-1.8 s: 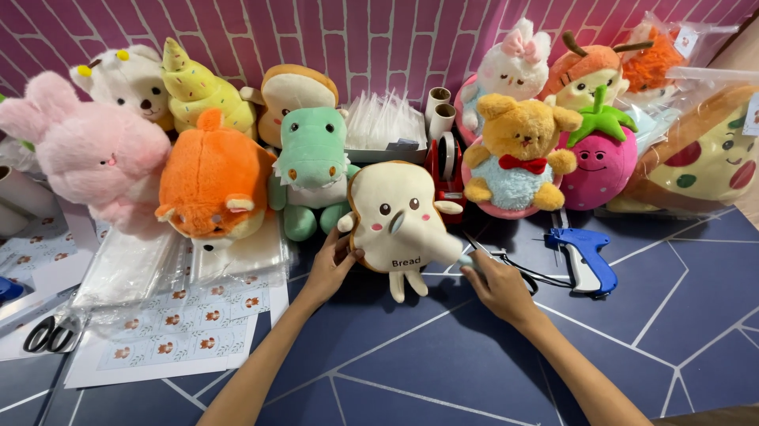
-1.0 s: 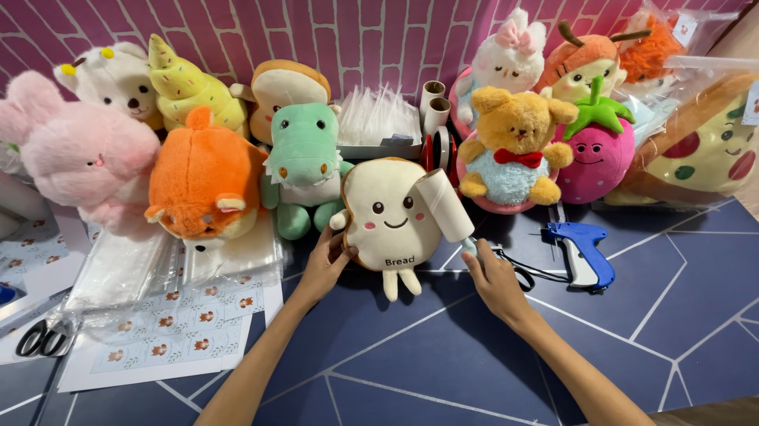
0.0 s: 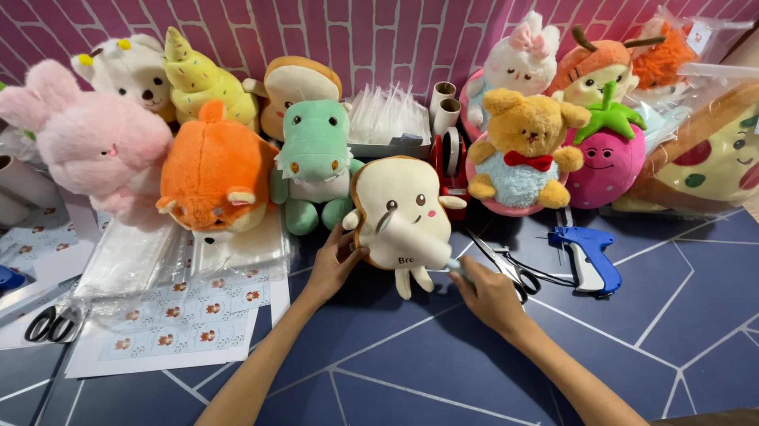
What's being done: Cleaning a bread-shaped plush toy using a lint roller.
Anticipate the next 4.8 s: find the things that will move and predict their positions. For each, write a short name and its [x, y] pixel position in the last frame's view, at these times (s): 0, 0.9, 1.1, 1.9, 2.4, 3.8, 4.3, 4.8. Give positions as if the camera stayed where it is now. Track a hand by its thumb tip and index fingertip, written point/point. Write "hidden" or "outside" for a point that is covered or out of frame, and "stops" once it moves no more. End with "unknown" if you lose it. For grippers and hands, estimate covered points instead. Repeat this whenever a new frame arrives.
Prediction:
lint roller with light blue handle: [416, 241] [431, 234] [411, 258] [449, 204] [418, 232] [454, 196] [455, 197] [449, 202]
left hand: [368, 247]/[355, 219] [365, 245]/[346, 223] [365, 245]/[347, 226] [370, 250]/[362, 221] [369, 248]/[361, 217] [379, 253]/[352, 202] [365, 239]/[360, 209] [404, 222]/[365, 195]
right hand: [453, 277]/[459, 265] [458, 270]/[461, 262] [452, 277]/[456, 267] [467, 248]/[469, 244] [447, 260]/[451, 251] [469, 243]/[469, 243] [473, 244]/[466, 242] [468, 248]/[463, 237]

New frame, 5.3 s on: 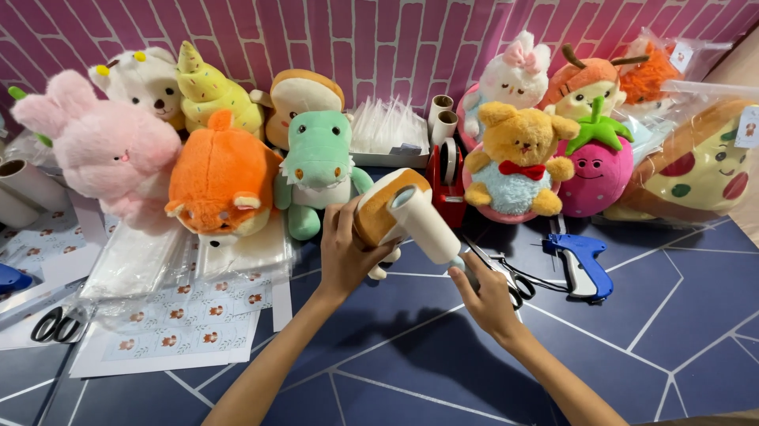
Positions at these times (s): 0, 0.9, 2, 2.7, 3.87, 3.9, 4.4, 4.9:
bread-shaped plush toy: [391, 209] [399, 213] [405, 218] [408, 214] [410, 213] [410, 212] [410, 216] [407, 222]
lint roller with light blue handle: [426, 226] [458, 202] [459, 204] [433, 235] [429, 237] [429, 237] [436, 230] [454, 212]
left hand: [396, 238]/[363, 198] [408, 247]/[378, 202] [413, 250]/[389, 205] [416, 247]/[390, 197] [416, 248]/[391, 196] [416, 248]/[392, 196] [419, 250]/[395, 198] [419, 253]/[397, 202]
right hand: [453, 266]/[451, 263] [478, 248]/[472, 252] [480, 251]/[475, 250] [464, 275]/[463, 267] [463, 273]/[461, 265] [462, 274]/[459, 266] [469, 274]/[467, 262] [481, 258]/[479, 253]

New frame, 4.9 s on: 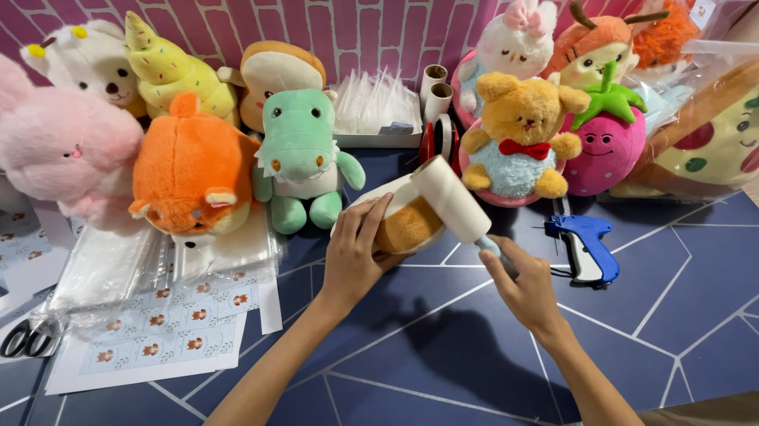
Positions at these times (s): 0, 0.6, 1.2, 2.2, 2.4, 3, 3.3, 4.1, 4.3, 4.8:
bread-shaped plush toy: [401, 217] [400, 215] [403, 212] [399, 209] [406, 203] [395, 206] [398, 206] [408, 199] [401, 201] [381, 221]
lint roller with light blue handle: [452, 201] [455, 195] [463, 187] [438, 213] [413, 238] [424, 209] [451, 177] [411, 216] [423, 205] [408, 228]
left hand: [415, 249]/[389, 195] [412, 248]/[386, 195] [411, 247]/[385, 192] [404, 244]/[375, 189] [400, 239]/[373, 190] [400, 242]/[363, 190] [400, 242]/[362, 190] [409, 229]/[376, 176] [398, 240]/[366, 192] [381, 249]/[352, 217]
right hand: [483, 251]/[480, 245] [482, 249]/[474, 247] [486, 239]/[469, 237] [464, 263]/[461, 258] [454, 273]/[453, 260] [474, 253]/[474, 240] [479, 232]/[481, 221] [451, 267]/[453, 251] [463, 260]/[466, 244] [448, 280]/[448, 264]

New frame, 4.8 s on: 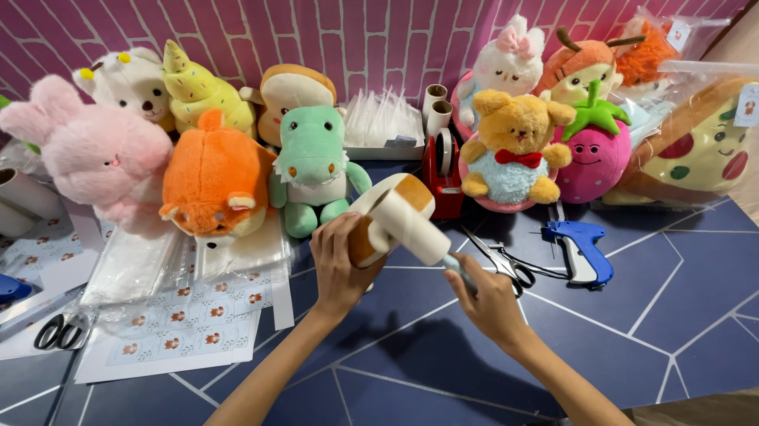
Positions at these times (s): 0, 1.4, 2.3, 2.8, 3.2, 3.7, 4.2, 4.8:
lint roller with light blue handle: [412, 228] [426, 224] [429, 219] [422, 229] [427, 220] [418, 228] [397, 248] [411, 234]
left hand: [387, 247]/[361, 216] [383, 250]/[374, 214] [392, 252]/[380, 210] [393, 250]/[383, 214] [395, 249]/[385, 218] [395, 248]/[382, 215] [395, 245]/[376, 211] [396, 242]/[374, 210]
right hand: [449, 275]/[449, 262] [452, 270]/[447, 267] [455, 264]/[449, 261] [452, 273]/[449, 263] [453, 264]/[452, 257] [445, 272]/[445, 263] [434, 287]/[431, 271] [443, 275]/[443, 264]

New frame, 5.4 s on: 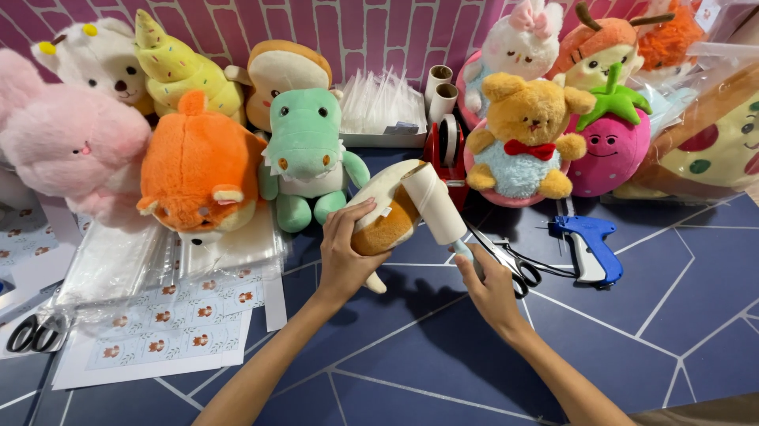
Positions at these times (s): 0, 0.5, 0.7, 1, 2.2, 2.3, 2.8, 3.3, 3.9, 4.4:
lint roller with light blue handle: [435, 206] [434, 205] [414, 231] [431, 208] [449, 191] [428, 208] [430, 207] [448, 196] [453, 184] [454, 183]
left hand: [391, 246]/[374, 208] [393, 243]/[371, 206] [392, 240]/[369, 204] [391, 240]/[367, 205] [386, 246]/[358, 208] [386, 245]/[358, 208] [410, 254]/[380, 204] [399, 233]/[389, 168] [430, 207]/[392, 182] [408, 212]/[374, 160]
right hand: [458, 256]/[453, 251] [458, 256]/[452, 252] [444, 275]/[443, 265] [458, 254]/[453, 248] [469, 243]/[463, 240] [456, 254]/[453, 251] [457, 254]/[454, 250] [471, 245]/[465, 243] [478, 232]/[467, 238] [480, 233]/[469, 238]

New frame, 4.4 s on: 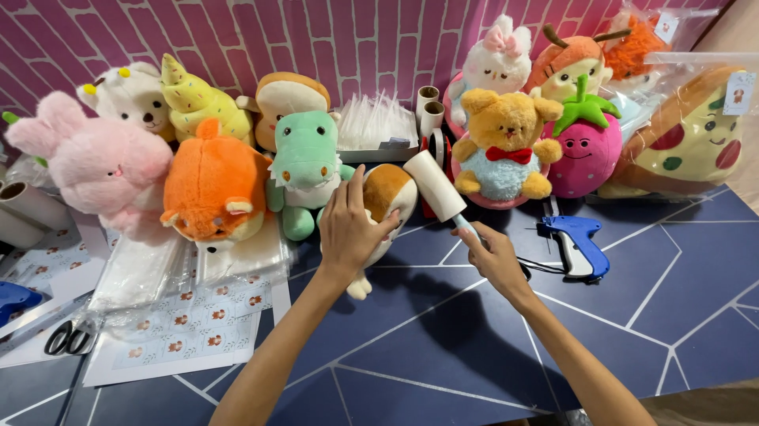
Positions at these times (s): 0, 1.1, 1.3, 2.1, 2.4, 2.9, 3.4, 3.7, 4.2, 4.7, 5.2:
bread-shaped plush toy: [378, 214] [381, 205] [379, 208] [386, 211] [392, 206] [392, 203] [377, 214] [376, 214] [364, 221] [370, 217] [373, 223]
lint roller with light blue handle: [436, 187] [436, 189] [433, 196] [431, 194] [391, 236] [402, 224] [421, 200] [430, 190] [413, 205] [414, 207] [407, 212]
left hand: [395, 213]/[362, 168] [379, 243]/[353, 210] [375, 247]/[349, 215] [384, 249]/[361, 214] [383, 241]/[362, 208] [388, 236]/[362, 206] [365, 254]/[365, 194] [385, 243]/[356, 208] [382, 252]/[354, 196] [377, 239]/[349, 207] [376, 253]/[362, 199]
right hand: [462, 230]/[453, 236] [459, 235]/[461, 231] [456, 246]/[461, 237] [459, 240]/[458, 232] [433, 273]/[434, 260] [440, 265]/[441, 253] [451, 248]/[446, 243] [454, 236]/[446, 236] [435, 248]/[431, 249] [434, 256]/[429, 257] [436, 257]/[436, 252]

